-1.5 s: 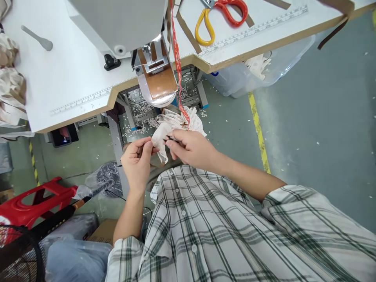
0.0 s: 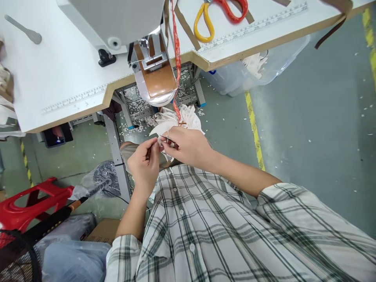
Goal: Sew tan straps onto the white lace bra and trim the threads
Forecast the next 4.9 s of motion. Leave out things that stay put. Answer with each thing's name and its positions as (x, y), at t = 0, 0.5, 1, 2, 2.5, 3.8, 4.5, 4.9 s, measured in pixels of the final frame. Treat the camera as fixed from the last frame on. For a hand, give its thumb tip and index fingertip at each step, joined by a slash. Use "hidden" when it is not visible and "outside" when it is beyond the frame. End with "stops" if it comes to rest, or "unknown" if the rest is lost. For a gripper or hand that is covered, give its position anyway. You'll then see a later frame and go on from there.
white lace bra: (170, 123) (167, 133) (168, 132) (169, 120) (168, 128) (169, 128) (167, 131) (169, 126)
thread snips on a red cord: (170, 142) (181, 128) (199, 109) (170, 140) (178, 133) (167, 146) (175, 131) (169, 145)
left hand: (156, 144)/(157, 139) (148, 141)/(149, 139) (141, 141)/(142, 141) (153, 145)/(155, 144) (160, 148)/(161, 147) (157, 150)/(156, 146) (161, 150)/(160, 148) (163, 151)/(162, 147)
right hand: (166, 142)/(166, 142) (174, 134)/(178, 136) (203, 118)/(202, 115) (163, 144)/(170, 145) (171, 145)/(175, 145) (167, 148)/(163, 148) (171, 137)/(170, 139) (165, 146)/(168, 147)

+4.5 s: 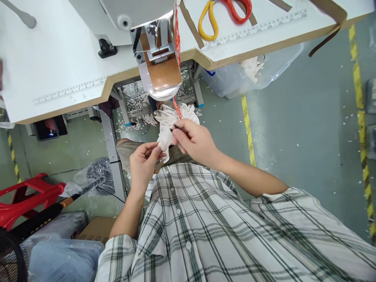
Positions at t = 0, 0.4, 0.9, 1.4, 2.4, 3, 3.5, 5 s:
thread snips on a red cord: (176, 128) (168, 141) (188, 117) (168, 143) (187, 109) (167, 146) (180, 129) (165, 143)
left hand: (161, 146)/(159, 144) (163, 147)/(162, 143) (155, 145)/(155, 144) (157, 146)/(157, 142) (166, 150)/(165, 149) (164, 148)/(164, 147) (161, 144)/(161, 143) (155, 143)/(155, 139)
right hand: (172, 134)/(170, 136) (164, 142)/(168, 144) (179, 126)/(182, 129) (166, 145)/(168, 148) (178, 117)/(175, 124) (167, 144)/(169, 144) (177, 129)/(178, 131) (163, 142)/(162, 142)

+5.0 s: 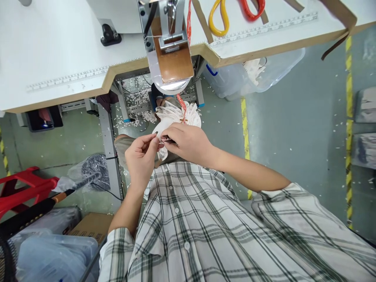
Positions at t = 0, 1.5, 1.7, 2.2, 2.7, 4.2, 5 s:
thread snips on a red cord: (167, 139) (166, 141) (166, 140) (168, 140) (177, 139) (167, 141) (168, 142)
right hand: (166, 139)/(164, 139) (165, 145)/(165, 153) (165, 144)/(166, 153) (167, 144)/(170, 152) (168, 140)/(168, 137) (165, 145)/(164, 150) (165, 144)/(168, 152)

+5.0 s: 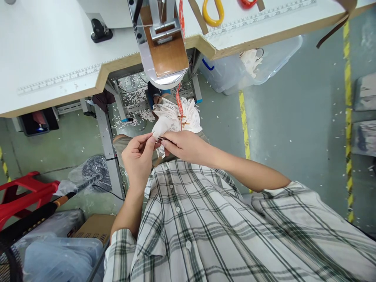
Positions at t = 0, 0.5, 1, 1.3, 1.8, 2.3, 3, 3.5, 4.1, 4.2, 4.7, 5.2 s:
thread snips on a red cord: (166, 139) (166, 141) (169, 143) (170, 145) (171, 146) (186, 132) (179, 132) (167, 143) (167, 143) (167, 142) (169, 132) (171, 142)
left hand: (154, 138)/(152, 135) (155, 138)/(154, 135) (158, 141)/(156, 137) (159, 142)/(157, 138) (160, 144)/(158, 140) (160, 147)/(158, 143) (161, 146)/(161, 146) (158, 148)/(160, 144) (157, 148)/(160, 143) (157, 148)/(160, 144) (168, 149)/(169, 152) (166, 148)/(167, 150)
right hand: (163, 141)/(167, 150) (163, 141)/(167, 149) (165, 136)/(169, 149) (163, 138)/(169, 149) (162, 139)/(170, 148) (170, 146)/(169, 133) (172, 139)/(169, 132) (167, 146)/(162, 145) (167, 146)/(162, 148) (167, 145)/(164, 149) (168, 136)/(165, 138) (167, 143)/(165, 143)

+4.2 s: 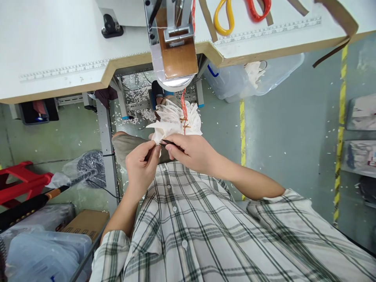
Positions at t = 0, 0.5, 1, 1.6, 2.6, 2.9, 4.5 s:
white lace bra: (172, 125) (172, 122) (170, 121) (171, 131) (173, 127) (171, 124) (170, 108)
thread snips on a red cord: (168, 143) (172, 134) (172, 143) (185, 112) (201, 84) hidden hidden
tan strap: hidden hidden hidden hidden hidden (163, 127) (224, 20)
left hand: (159, 148)/(161, 144) (169, 150)/(169, 152) (166, 149)/(167, 150) (163, 147)/(162, 151) (157, 145)/(157, 154) (149, 126)/(148, 131) (204, 160)/(145, 87)
right hand: (168, 146)/(164, 150) (170, 137)/(167, 139) (168, 143)/(166, 143) (178, 121)/(185, 128) (182, 120)/(189, 96) (173, 125)/(173, 126) (204, 53)/(192, 80)

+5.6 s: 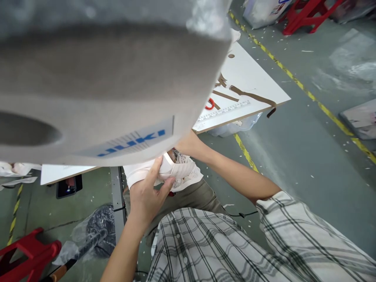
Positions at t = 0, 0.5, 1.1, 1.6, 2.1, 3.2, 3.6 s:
white lace bra: (164, 169) (165, 168) (167, 167) (164, 170) (157, 169) (183, 184) (197, 189)
tan strap: hidden hidden (171, 154) (171, 152) (170, 155) (182, 157) (186, 169)
left hand: (171, 177)/(159, 159) (170, 176)/(159, 160) (169, 174)/(159, 158) (170, 177)/(161, 159) (166, 176)/(158, 160) (203, 211)/(180, 184) (173, 205)/(175, 190)

